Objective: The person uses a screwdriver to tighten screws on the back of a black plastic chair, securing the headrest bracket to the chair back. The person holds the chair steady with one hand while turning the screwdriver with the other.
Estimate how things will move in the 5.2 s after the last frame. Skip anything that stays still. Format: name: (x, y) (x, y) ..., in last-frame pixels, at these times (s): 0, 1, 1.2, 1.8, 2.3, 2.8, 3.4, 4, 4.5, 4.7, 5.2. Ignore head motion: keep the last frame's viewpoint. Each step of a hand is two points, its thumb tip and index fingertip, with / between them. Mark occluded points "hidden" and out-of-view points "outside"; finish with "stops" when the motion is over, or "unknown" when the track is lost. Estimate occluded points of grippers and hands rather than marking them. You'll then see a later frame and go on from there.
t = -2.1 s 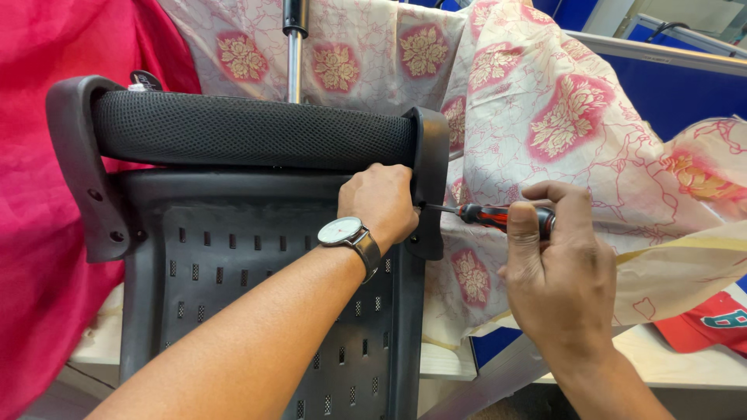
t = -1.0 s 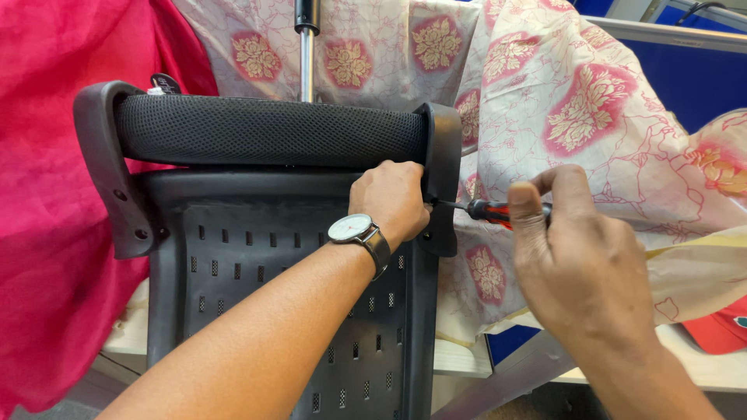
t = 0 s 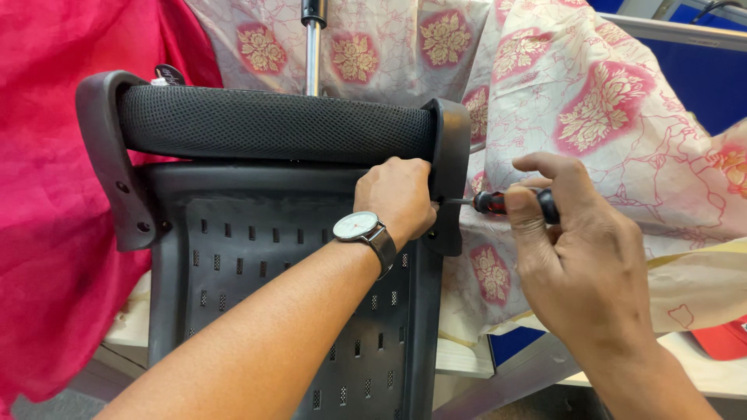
red and black screwdriver: (498, 203) (500, 209) (511, 204) (507, 195) (502, 202) (495, 218) (506, 194) (505, 214) (502, 228) (531, 248) (504, 271)
right hand: (510, 194)/(529, 169) (507, 220)/(536, 189) (533, 186)/(557, 184) (523, 209)/(512, 199) (524, 196)/(546, 169) (515, 197)/(532, 200) (526, 193)/(536, 164) (525, 202)/(556, 172) (515, 234)/(531, 230) (562, 228)/(571, 235) (529, 271)/(524, 264)

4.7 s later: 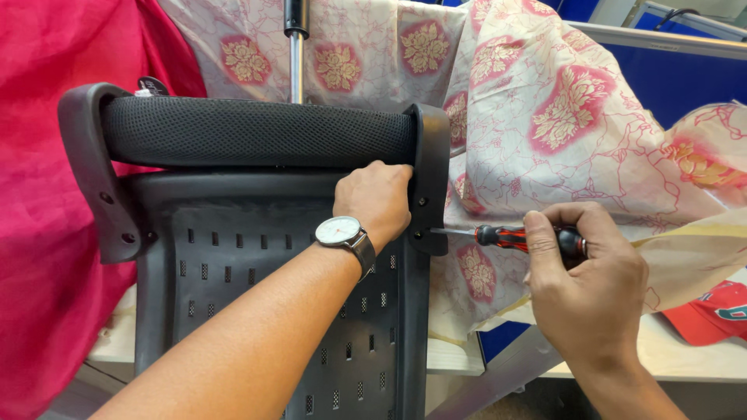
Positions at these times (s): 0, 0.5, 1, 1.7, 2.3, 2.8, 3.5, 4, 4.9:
red and black screwdriver: (504, 237) (482, 262) (446, 290) (438, 297) (433, 286) (438, 300) (439, 299) (436, 299) (429, 299)
left hand: (398, 198)/(402, 188) (406, 205)/(402, 184) (419, 203)/(403, 180) (419, 204)/(402, 179) (422, 202)/(401, 179) (421, 213)/(395, 185) (420, 206)/(392, 184) stops
right hand: (531, 216)/(540, 223) (505, 260)/(501, 254) (438, 303)/(446, 315) (446, 285)/(428, 313) (425, 283)/(420, 308) (450, 289)/(428, 317) (438, 288)/(423, 303) (442, 286)/(423, 302) (435, 284)/(417, 298)

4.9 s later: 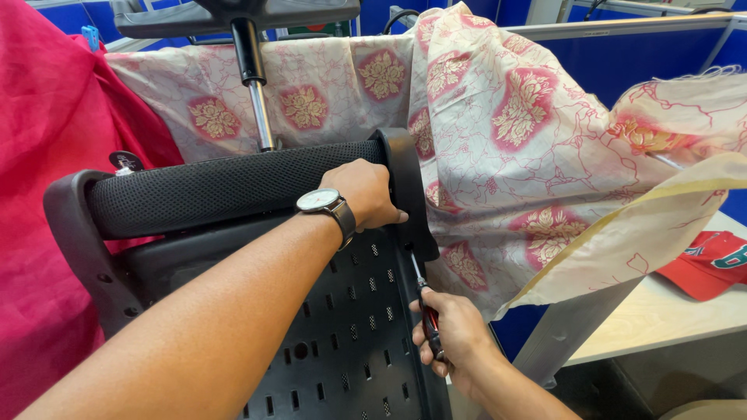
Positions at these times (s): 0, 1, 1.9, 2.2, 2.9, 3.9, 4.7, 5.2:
red and black screwdriver: (427, 308) (426, 299) (439, 300) (437, 285) (435, 284) (436, 277) (439, 286) (443, 285)
left hand: (404, 217)/(373, 213) (405, 217)/(375, 212) (407, 217)/(374, 214) (407, 217)/(375, 211) (398, 236)/(383, 252) (422, 252)/(432, 268) (426, 259)/(434, 264) (437, 261)/(441, 271)
right hand: (430, 292)/(416, 310) (429, 282)/(414, 297) (436, 284)/(432, 310) (431, 284)/(447, 318) (446, 289)/(448, 315) (441, 264)/(432, 278) (443, 269)/(426, 291) (431, 288)/(453, 312)

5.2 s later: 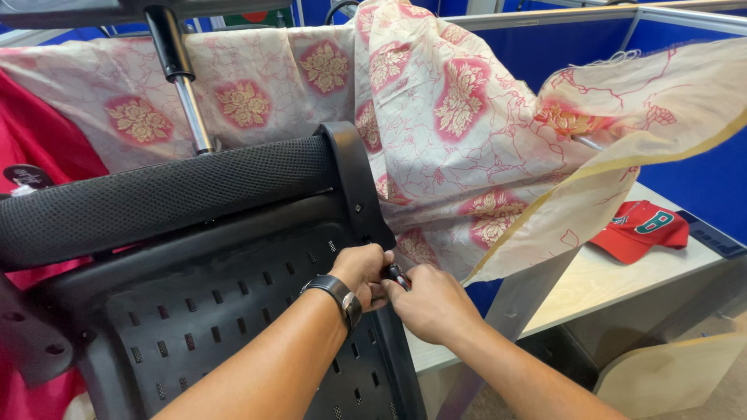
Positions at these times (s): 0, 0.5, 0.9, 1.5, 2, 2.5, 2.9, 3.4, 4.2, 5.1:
red and black screwdriver: (397, 275) (395, 271) (396, 279) (401, 283) (391, 271) (395, 275) (402, 289) (390, 289) (392, 273) (399, 289)
left hand: (391, 252)/(395, 261) (385, 251)/(390, 265) (381, 250)/(386, 260) (382, 252)/(389, 260) (378, 255)/(386, 258) (371, 251)/(385, 255) (379, 252)/(388, 261) (377, 256)/(386, 263) (387, 255)/(391, 261) (378, 262)/(386, 267)
right hand: (385, 280)/(409, 300) (390, 275)/(412, 295) (405, 266)/(390, 282) (403, 269)/(393, 287) (389, 276)/(400, 300) (397, 271)/(393, 291) (397, 271)/(397, 292) (393, 280)/(390, 303) (394, 281)/(397, 302) (408, 280)/(394, 301)

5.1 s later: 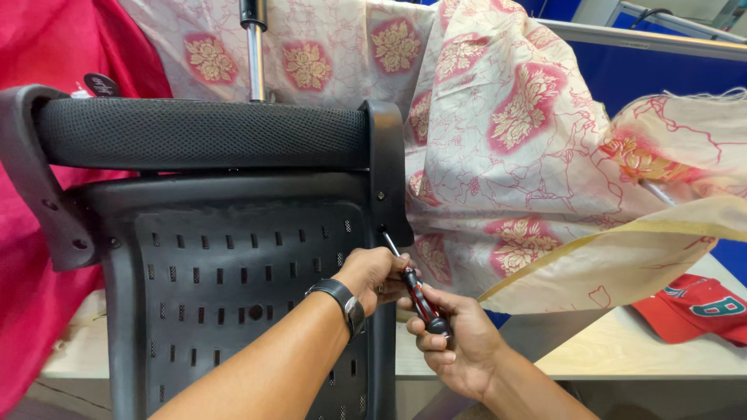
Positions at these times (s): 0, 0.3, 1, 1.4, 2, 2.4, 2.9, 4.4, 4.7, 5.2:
red and black screwdriver: (416, 288) (408, 293) (403, 287) (402, 291) (409, 282) (421, 270) (419, 272) (409, 296) stops
left hand: (406, 255)/(412, 263) (406, 256)/(407, 267) (388, 213)/(364, 188) (390, 211)/(368, 191) (390, 212)/(367, 193) (386, 206)/(365, 188) (423, 250)/(412, 271) (389, 198)/(372, 184) (394, 205)/(366, 184) (396, 210)/(364, 192)
right hand: (427, 282)/(407, 298) (410, 289)/(399, 310) (405, 289)/(394, 316) (405, 284)/(389, 303) (421, 262)/(396, 283) (421, 287)/(439, 289) (418, 279)/(424, 309) (412, 286)/(399, 304) (417, 284)/(399, 298) (404, 279)/(393, 295)

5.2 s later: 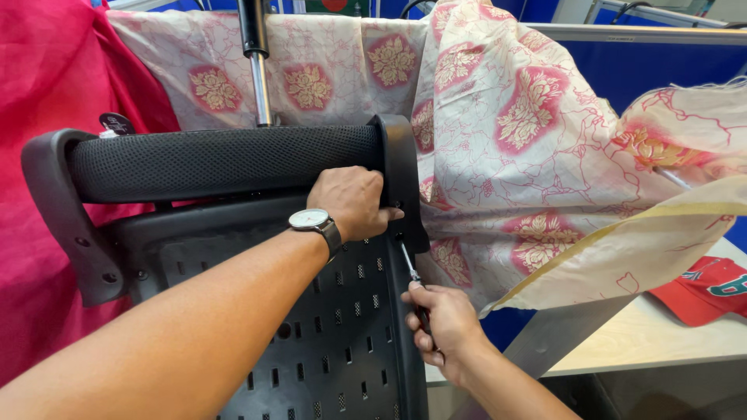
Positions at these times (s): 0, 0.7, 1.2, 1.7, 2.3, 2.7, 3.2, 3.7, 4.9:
red and black screwdriver: (419, 296) (434, 283) (425, 266) (422, 279) (420, 272) (413, 270) (420, 291) (414, 274) (424, 267)
left hand: (401, 216)/(368, 201) (403, 215)/(369, 203) (401, 214)/(368, 203) (400, 214)/(366, 202) (398, 205)/(372, 197) (417, 247)/(404, 266) (407, 250)/(408, 258) (409, 246)/(408, 253) (404, 246)/(419, 248)
right hand: (415, 283)/(405, 300) (439, 270)/(419, 276) (432, 289)/(430, 260) (422, 260)/(408, 268) (413, 275)/(420, 275) (406, 277)/(417, 286) (423, 270)/(405, 289) (402, 278)/(419, 313) (425, 283)/(436, 279)

